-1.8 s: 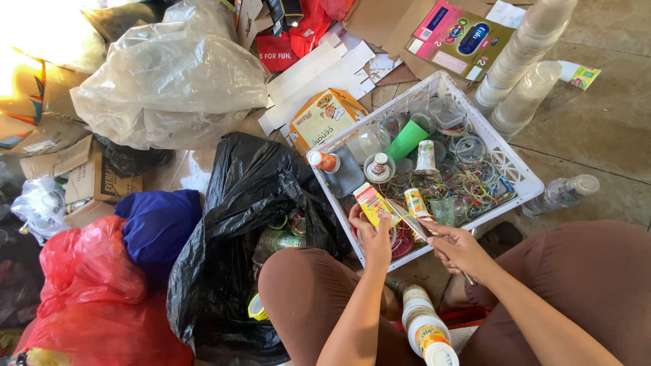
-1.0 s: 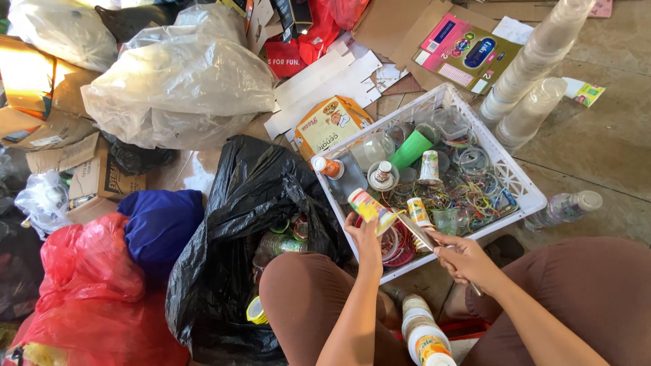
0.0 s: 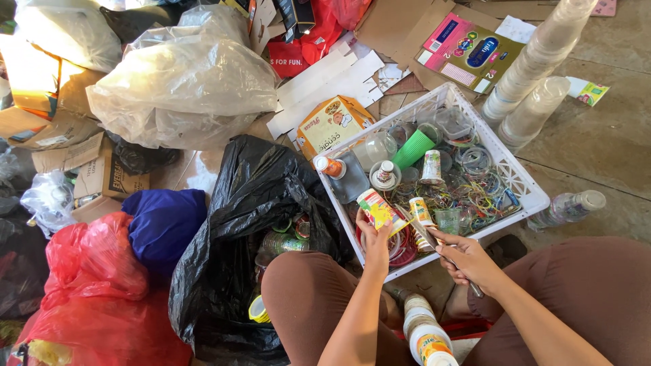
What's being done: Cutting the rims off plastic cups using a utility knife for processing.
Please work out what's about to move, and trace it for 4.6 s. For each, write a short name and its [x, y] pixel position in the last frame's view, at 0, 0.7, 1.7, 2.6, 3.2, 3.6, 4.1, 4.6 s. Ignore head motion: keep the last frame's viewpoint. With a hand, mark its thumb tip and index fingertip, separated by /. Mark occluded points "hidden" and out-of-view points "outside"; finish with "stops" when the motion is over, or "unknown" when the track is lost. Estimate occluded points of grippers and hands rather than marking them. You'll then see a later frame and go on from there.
green and yellow printed cup: [379, 210] [374, 210] [365, 211] [381, 212] [366, 209] [356, 209] [376, 214] [361, 214]
left hand: [384, 222]/[362, 209] [381, 220]/[353, 207] [368, 224]/[344, 208] [383, 223]/[359, 207] [372, 220]/[345, 212] [364, 217]/[333, 214] [384, 224]/[354, 212] [372, 219]/[342, 215]

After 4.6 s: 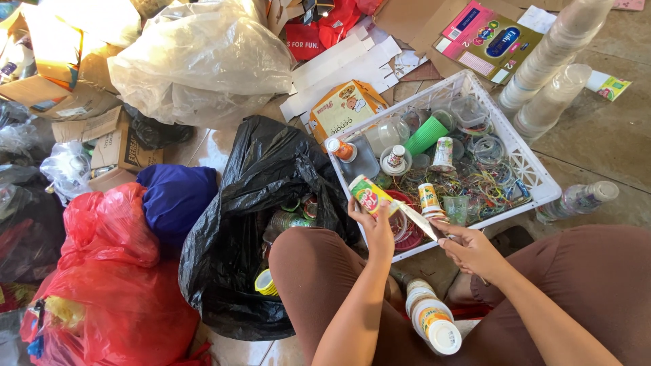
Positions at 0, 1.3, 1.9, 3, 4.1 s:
green and yellow printed cup: [372, 197] [397, 200] [372, 196] [374, 193] [388, 202]
left hand: [383, 203]/[353, 198] [407, 208]/[379, 192] [377, 203]/[351, 187] [372, 199]/[359, 179] [389, 206]/[369, 187]

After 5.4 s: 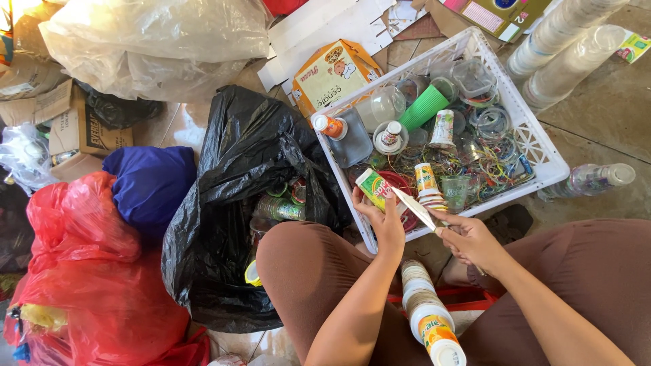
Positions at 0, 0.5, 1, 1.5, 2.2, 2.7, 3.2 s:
steel knife: [436, 229] [472, 198] [475, 198] [487, 200] outside outside outside
green and yellow printed cup: [377, 191] [386, 193] [450, 354] [444, 326] [429, 323] stops
left hand: [389, 194]/[357, 188] [383, 193]/[371, 191] outside/[449, 340] outside/[475, 348] [279, 254]/[259, 243] unknown
right hand: [441, 232]/[432, 211] [473, 199]/[463, 188] [482, 196]/[469, 186] [492, 199]/[485, 190] [650, 312]/outside outside outside

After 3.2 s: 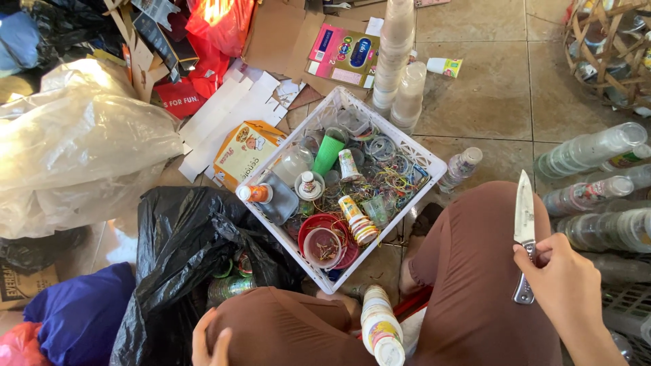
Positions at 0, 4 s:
steel knife: [525, 236] [527, 215]
left hand: [225, 333]/[214, 316] [360, 238]/[355, 234]

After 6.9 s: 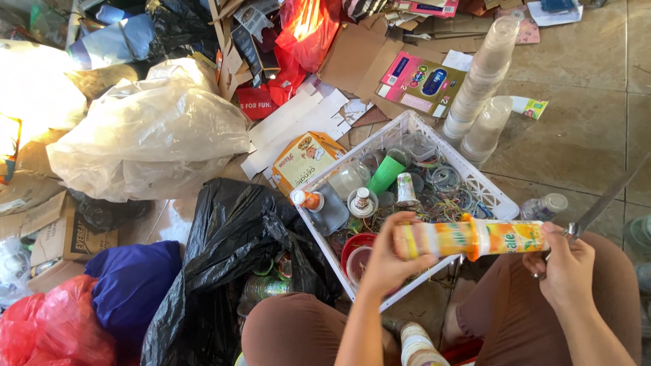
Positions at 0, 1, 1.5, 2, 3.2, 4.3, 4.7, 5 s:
steel knife: [590, 216] [598, 222] [475, 171] [481, 172] [529, 193] [447, 282] stops
stack of cups with colorful rims: [429, 240] [385, 251] [380, 248] [380, 247] [372, 236] stops
orange printed cup: [509, 237] [541, 271] [469, 200] [469, 202] [520, 251] [384, 261] stops
left hand: [430, 263]/[411, 217] [387, 255]/[357, 238] [385, 251]/[354, 238] [386, 252]/[357, 239] [444, 261]/[423, 216] [385, 268]/[380, 241] [380, 269]/[384, 237] [381, 268]/[386, 241]
right hand: [551, 229]/[544, 238] [555, 237]/[537, 247] [477, 184]/[496, 183] [485, 181]/[499, 190] [524, 216]/[501, 225] [466, 297]/[450, 273] stops

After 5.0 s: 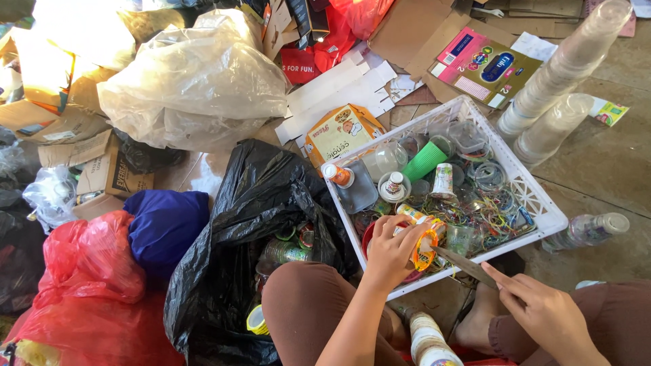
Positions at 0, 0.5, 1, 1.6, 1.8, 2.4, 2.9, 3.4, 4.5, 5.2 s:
steel knife: [483, 274] [484, 275] [486, 283] [485, 281] [485, 283] [485, 274] [482, 275] [481, 283] [452, 293] [431, 292]
orange printed cup: [417, 247] [419, 245] [417, 250] [418, 248] [418, 248] [410, 237] [418, 243] [417, 246] [409, 243] [388, 237]
left hand: [415, 251]/[428, 225] [418, 252]/[429, 221] [414, 261]/[428, 225] [413, 262]/[430, 222] [414, 262]/[428, 223] [403, 246]/[415, 213] [411, 254]/[427, 218] [417, 256]/[426, 219] [406, 233]/[405, 220] [397, 236]/[381, 215]
right hand: [505, 294]/[486, 266] [507, 293]/[490, 267] [505, 298]/[487, 272] [505, 296]/[486, 271] [504, 299]/[488, 275] [502, 290]/[491, 267] [497, 290]/[483, 267] [495, 295]/[482, 274] [468, 304]/[453, 285] [444, 301]/[432, 281]

